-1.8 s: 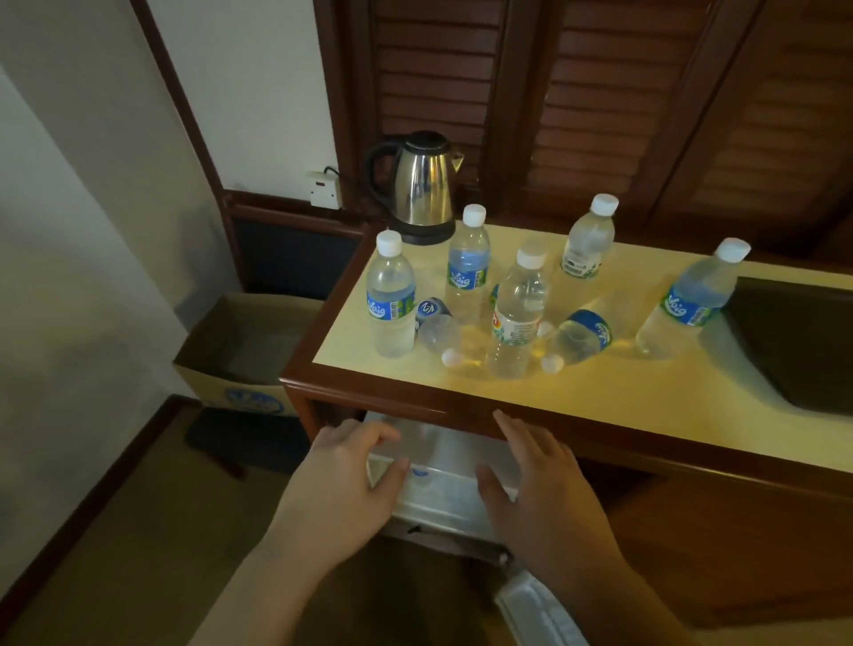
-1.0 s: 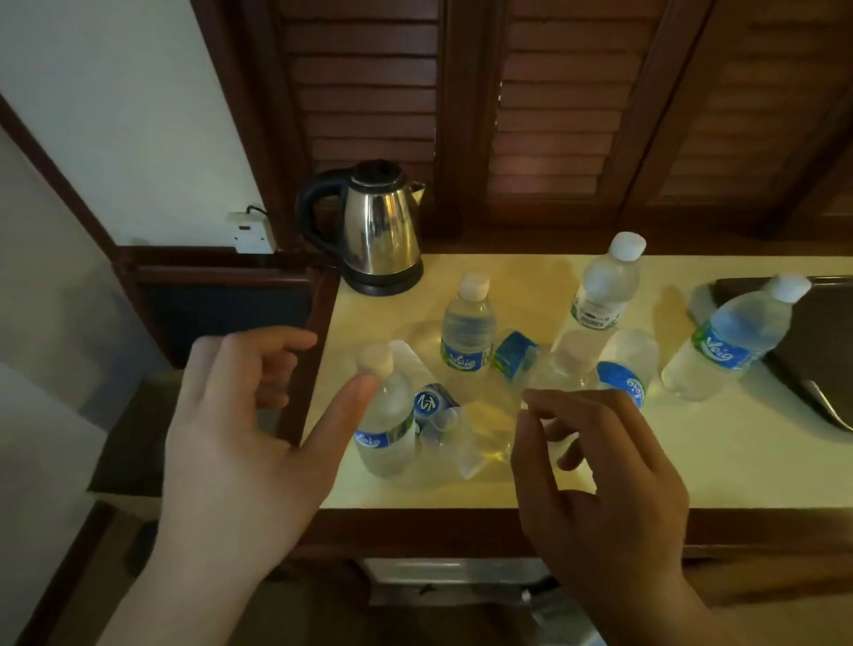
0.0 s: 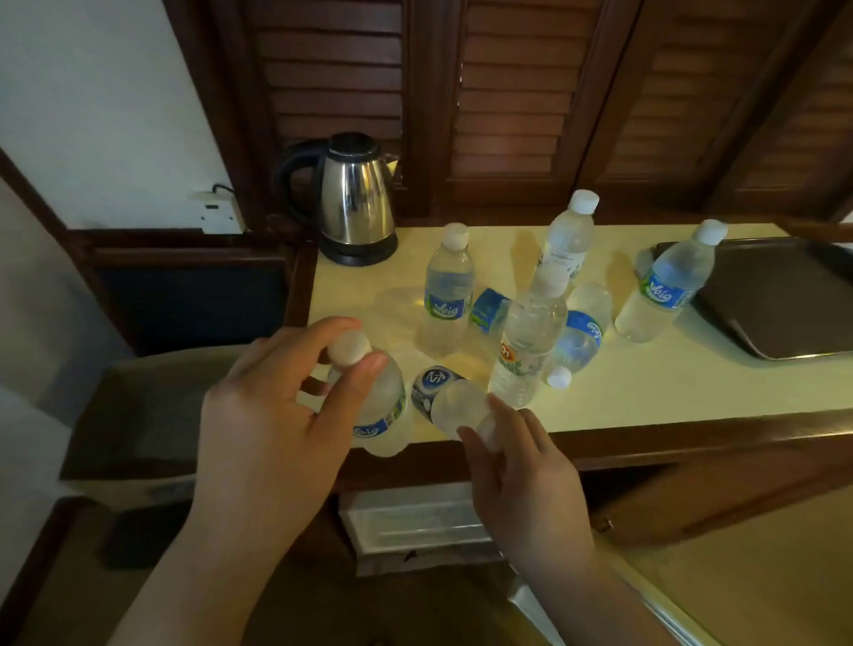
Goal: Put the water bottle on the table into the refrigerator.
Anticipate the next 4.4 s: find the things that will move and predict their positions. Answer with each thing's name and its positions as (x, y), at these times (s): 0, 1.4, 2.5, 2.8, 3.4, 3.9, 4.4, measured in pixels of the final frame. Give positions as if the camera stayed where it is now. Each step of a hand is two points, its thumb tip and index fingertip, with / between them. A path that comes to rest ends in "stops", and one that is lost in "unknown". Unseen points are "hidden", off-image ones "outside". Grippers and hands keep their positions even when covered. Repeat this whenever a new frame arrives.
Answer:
water bottle with blue-green label: (373, 400) (424, 596) (423, 591) (428, 581) (441, 552) (462, 497) (467, 487)
water bottle with dark navy label: (446, 398) (452, 550) (483, 492) (485, 491) (487, 494) stops
left hand: (368, 361)/(355, 326) (432, 598)/(424, 586) (431, 592)/(427, 581) (439, 583)/(436, 573) (446, 546)/(443, 535) (467, 502)/(462, 488) (473, 486)/(471, 474)
right hand: (467, 431)/(488, 397) (451, 536)/(456, 526) (488, 480)/(487, 475) (493, 485)/(494, 472) (486, 502)/(502, 487) (478, 553)/(487, 528) (462, 557)/(468, 528)

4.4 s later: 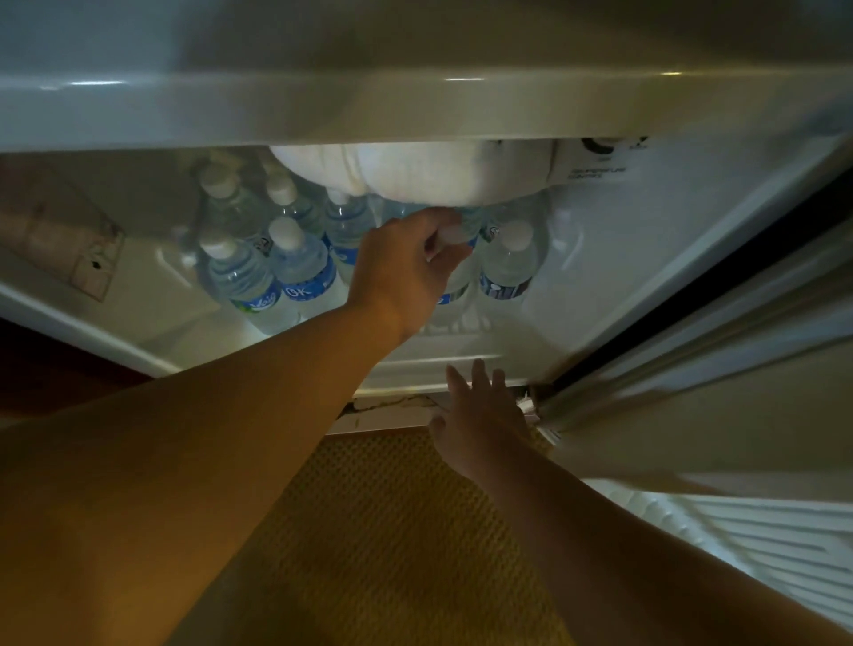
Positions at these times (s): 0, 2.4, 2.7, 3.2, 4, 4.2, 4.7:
water bottle with blue-green label: (452, 277) hidden hidden hidden hidden hidden (437, 253)

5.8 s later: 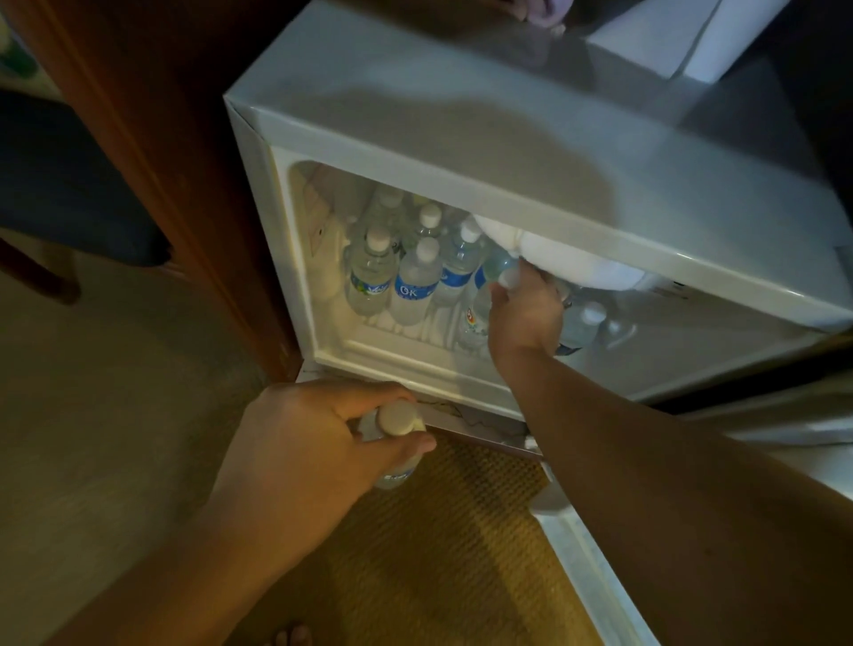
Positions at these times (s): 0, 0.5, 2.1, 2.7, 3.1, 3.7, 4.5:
water bottle with blue-green label: (393, 444) (372, 421) (447, 311) hidden hidden hidden (852, 239)
left hand: (430, 446)/(422, 405) (403, 417)/(394, 377) (469, 286)/(458, 265) unknown
right hand: (501, 286)/(521, 262) (500, 284)/(513, 277) (647, 171)/(653, 146) unknown

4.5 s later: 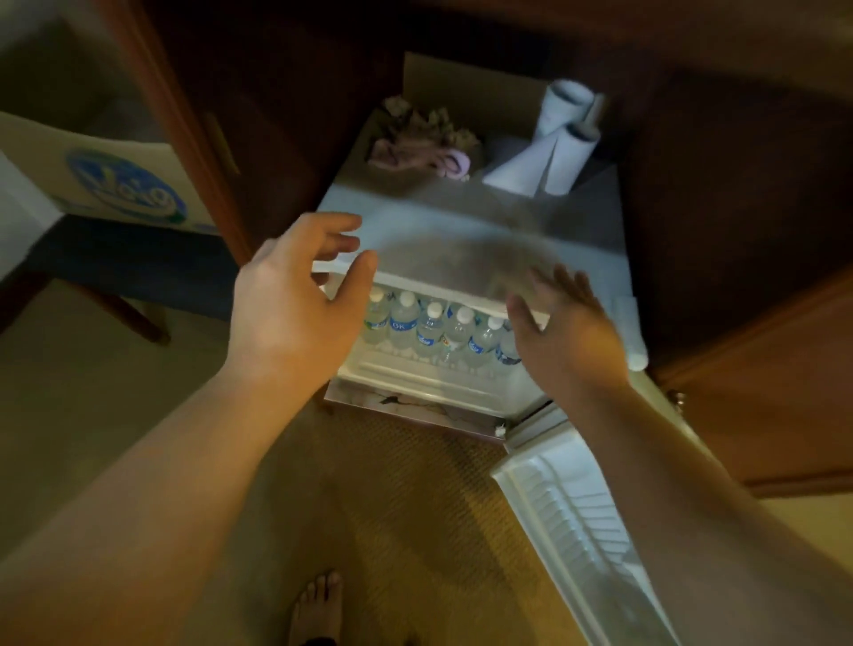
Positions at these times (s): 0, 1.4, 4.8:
water bottle with blue-green label: hidden outside (588, 519)
left hand: (367, 254)/(352, 214) outside unknown
right hand: (514, 298)/(528, 266) outside (563, 504)/(607, 526)

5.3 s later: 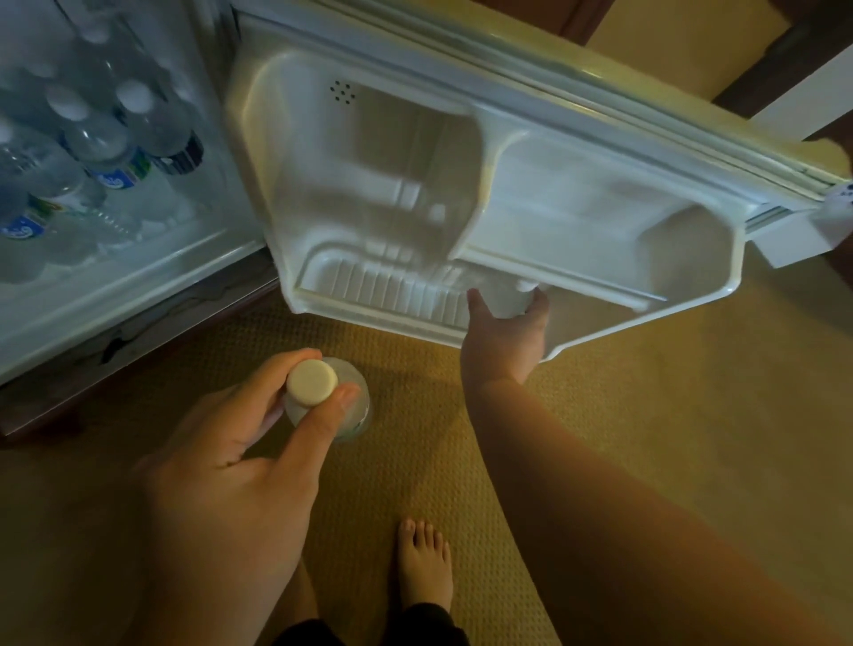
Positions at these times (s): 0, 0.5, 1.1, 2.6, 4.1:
water bottle with blue-green label: hidden (357, 380) (377, 225) (479, 291) hidden
water bottle with blue-green label: (508, 296) (533, 308) (540, 310) (542, 309) hidden
right hand: (477, 287)/(531, 285) (502, 305)/(555, 301) (511, 305)/(559, 312) (514, 308)/(558, 307) unknown

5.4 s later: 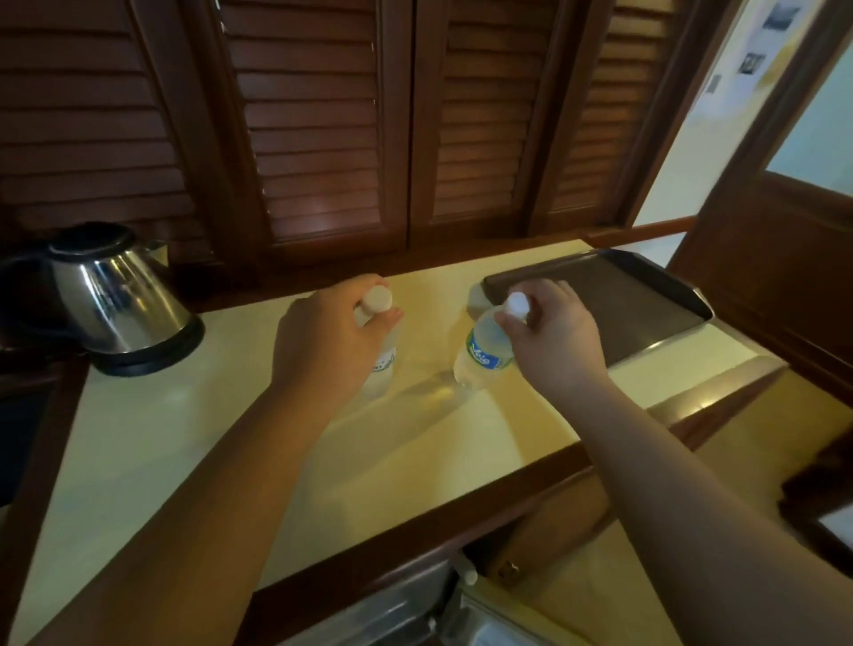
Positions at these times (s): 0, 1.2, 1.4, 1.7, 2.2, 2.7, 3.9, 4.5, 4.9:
water bottle with white-green label: (377, 346) outside outside outside outside outside outside outside outside
water bottle with blue-green label: (488, 345) outside outside outside outside outside stops
left hand: (397, 304)/(383, 281) outside unknown
right hand: (503, 308)/(512, 290) outside outside outside outside outside outside/(571, 621) stops

